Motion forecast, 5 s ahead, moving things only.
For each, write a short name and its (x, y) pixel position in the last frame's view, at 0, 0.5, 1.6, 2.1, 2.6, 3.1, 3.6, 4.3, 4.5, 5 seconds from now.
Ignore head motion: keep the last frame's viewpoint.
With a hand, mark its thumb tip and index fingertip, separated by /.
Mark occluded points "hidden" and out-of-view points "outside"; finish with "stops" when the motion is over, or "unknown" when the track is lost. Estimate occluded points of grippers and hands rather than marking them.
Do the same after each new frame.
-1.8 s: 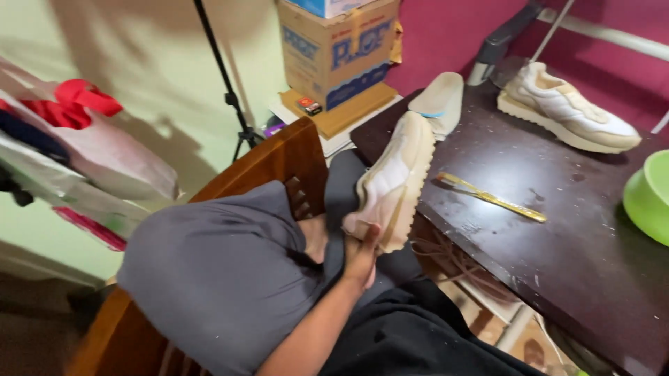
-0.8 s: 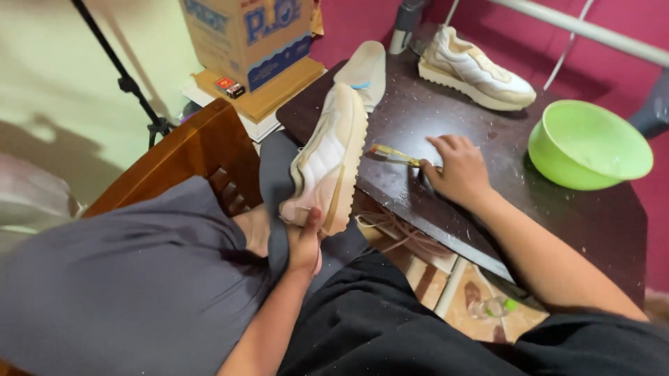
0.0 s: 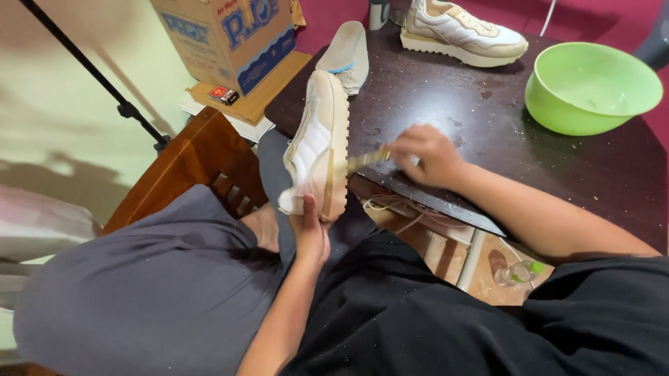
yellow toothbrush: (383, 156) (373, 146) (361, 197) (360, 172) (369, 164) (374, 159) (365, 197) (365, 164) (364, 193) (363, 187)
right hand: (393, 159)/(382, 156) (390, 155)/(381, 152) (377, 190)/(377, 186) (380, 176)/(378, 172) (386, 166)/(383, 162) (395, 155)/(387, 149) (384, 176)/(373, 171) (381, 167)/(374, 161) (378, 181)/(374, 175) (383, 169)/(376, 162)

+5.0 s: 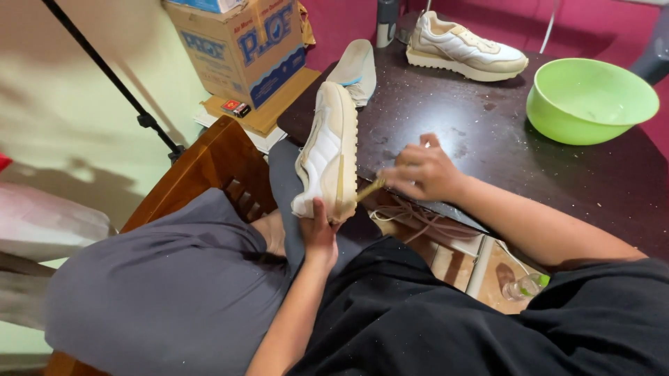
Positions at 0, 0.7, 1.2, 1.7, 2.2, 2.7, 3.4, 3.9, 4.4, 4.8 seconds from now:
yellow toothbrush: (371, 188) (382, 147) (372, 183) (372, 176) (370, 174) (367, 181) (349, 149) (351, 152) (349, 169) (352, 154)
left hand: (314, 194)/(313, 192) (311, 192)/(311, 191) (310, 194)/(312, 194) (306, 193)/(312, 193) (313, 194)/(311, 190) (317, 194)/(311, 188) (315, 195)/(313, 181) (317, 188)/(304, 182) (315, 190)/(311, 185) (304, 193)/(309, 191)
right hand: (390, 172)/(384, 166) (397, 157)/(390, 152) (387, 173)/(387, 169) (389, 171)/(387, 166) (387, 171)/(383, 163) (376, 172)/(387, 163) (358, 144)/(357, 133) (364, 149)/(356, 139) (357, 159)/(358, 149) (363, 149)/(364, 143)

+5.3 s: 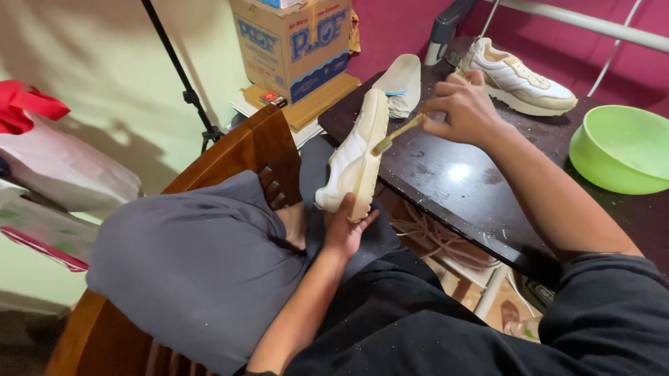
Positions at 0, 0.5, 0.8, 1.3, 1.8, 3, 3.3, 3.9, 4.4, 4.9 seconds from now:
white and beige sneaker: (356, 157) (368, 153) (370, 154) (364, 152) (362, 155) (376, 151) (368, 150) (376, 150) stops
yellow toothbrush: (406, 127) (416, 117) (413, 130) (429, 112) (438, 77) (455, 127) (451, 127) (455, 122) (456, 119) (448, 128)
left hand: (352, 191)/(342, 187) (359, 201)/(333, 183) (354, 201)/(324, 185) (356, 195)/(327, 184) (350, 195)/(316, 182) (376, 189)/(313, 177) (366, 184)/(312, 181) (374, 188)/(311, 175) (370, 183)/(308, 176) (367, 187)/(314, 172)
right hand: (417, 129)/(420, 121) (435, 103)/(436, 102) (426, 123)/(439, 107) (438, 103)/(463, 92) (453, 59)/(463, 91) (468, 145)/(459, 129) (465, 143)/(458, 130) (467, 141)/(459, 126) (466, 140)/(460, 124) (460, 149)/(450, 145)

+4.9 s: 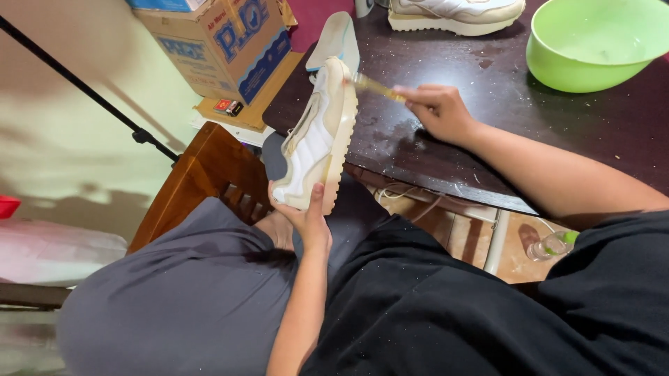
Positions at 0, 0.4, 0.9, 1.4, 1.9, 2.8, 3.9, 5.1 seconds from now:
white and beige sneaker: (319, 139) (324, 140) (325, 140) (322, 141) (321, 142) (319, 141) (335, 140) (312, 140)
yellow toothbrush: (387, 92) (389, 84) (387, 85) (385, 94) (381, 125) (371, 136) (379, 104) (375, 117)
left hand: (324, 182)/(270, 183) (332, 182)/(270, 180) (334, 182)/(271, 180) (329, 182)/(270, 182) (328, 182)/(270, 184) (322, 181)/(267, 194) (338, 191)/(285, 177) (305, 181)/(262, 187)
right hand: (406, 109)/(394, 109) (408, 96)/(396, 83) (408, 97)/(396, 84) (407, 98)/(393, 86) (401, 120)/(392, 119) (399, 125)/(384, 122) (403, 112)/(389, 103) (400, 123)/(381, 119)

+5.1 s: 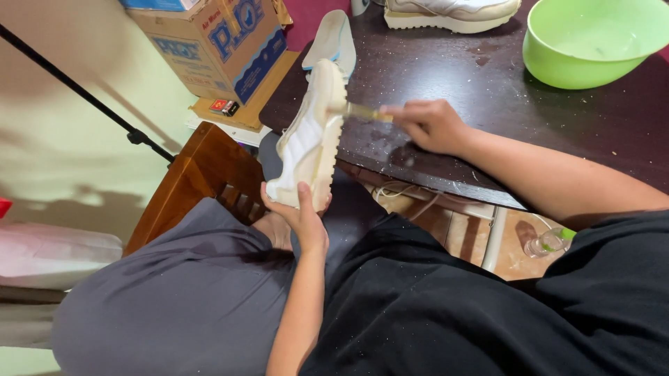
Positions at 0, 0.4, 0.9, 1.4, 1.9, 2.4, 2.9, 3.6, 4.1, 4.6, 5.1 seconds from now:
yellow toothbrush: (374, 115) (377, 114) (371, 143) (372, 122) (372, 113) (366, 130) (369, 131) (361, 158) (360, 179) (359, 222) (364, 263)
left hand: (304, 179)/(262, 186) (315, 180)/(266, 188) (294, 180)/(268, 194) (297, 179)/(263, 199) (305, 180)/(260, 196) (312, 181)/(264, 190) (335, 187)/(266, 186) (333, 186)/(268, 188) (307, 187)/(263, 191) (303, 188)/(263, 191) (275, 197)/(283, 179)
right hand: (399, 120)/(380, 116) (399, 116)/(383, 111) (398, 130)/(381, 128) (395, 130)/(377, 127) (396, 123)/(379, 116) (389, 130)/(372, 125) (390, 137)/(374, 135) (386, 149)/(368, 148) (384, 171)/(368, 174) (348, 191)/(372, 188) (338, 236)/(354, 228)

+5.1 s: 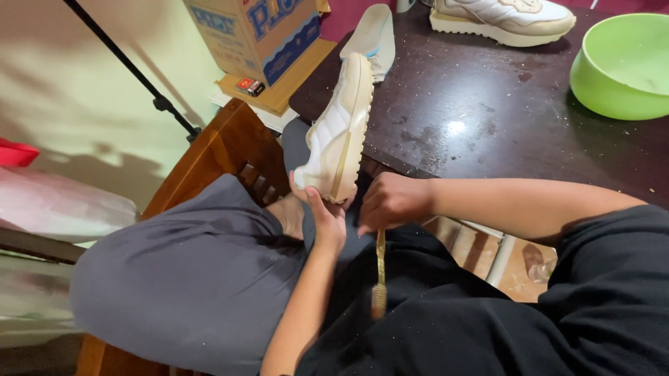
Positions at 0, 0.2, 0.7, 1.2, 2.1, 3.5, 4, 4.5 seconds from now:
yellow toothbrush: (380, 261) (355, 171) (333, 148) (334, 143) (331, 148) (329, 142) stops
left hand: (299, 182)/(307, 166) (309, 186)/(289, 172) (274, 192)/(283, 186) (238, 266)/(293, 228) (415, 329)/(455, 267) (410, 297)/(404, 261) (418, 254)/(423, 235) (234, 203)/(245, 188)
right hand: (358, 230)/(375, 225) (357, 159)/(366, 157) (342, 159)/(343, 131) (343, 156)/(344, 130) (342, 157)/(339, 130) (341, 151)/(336, 127) stops

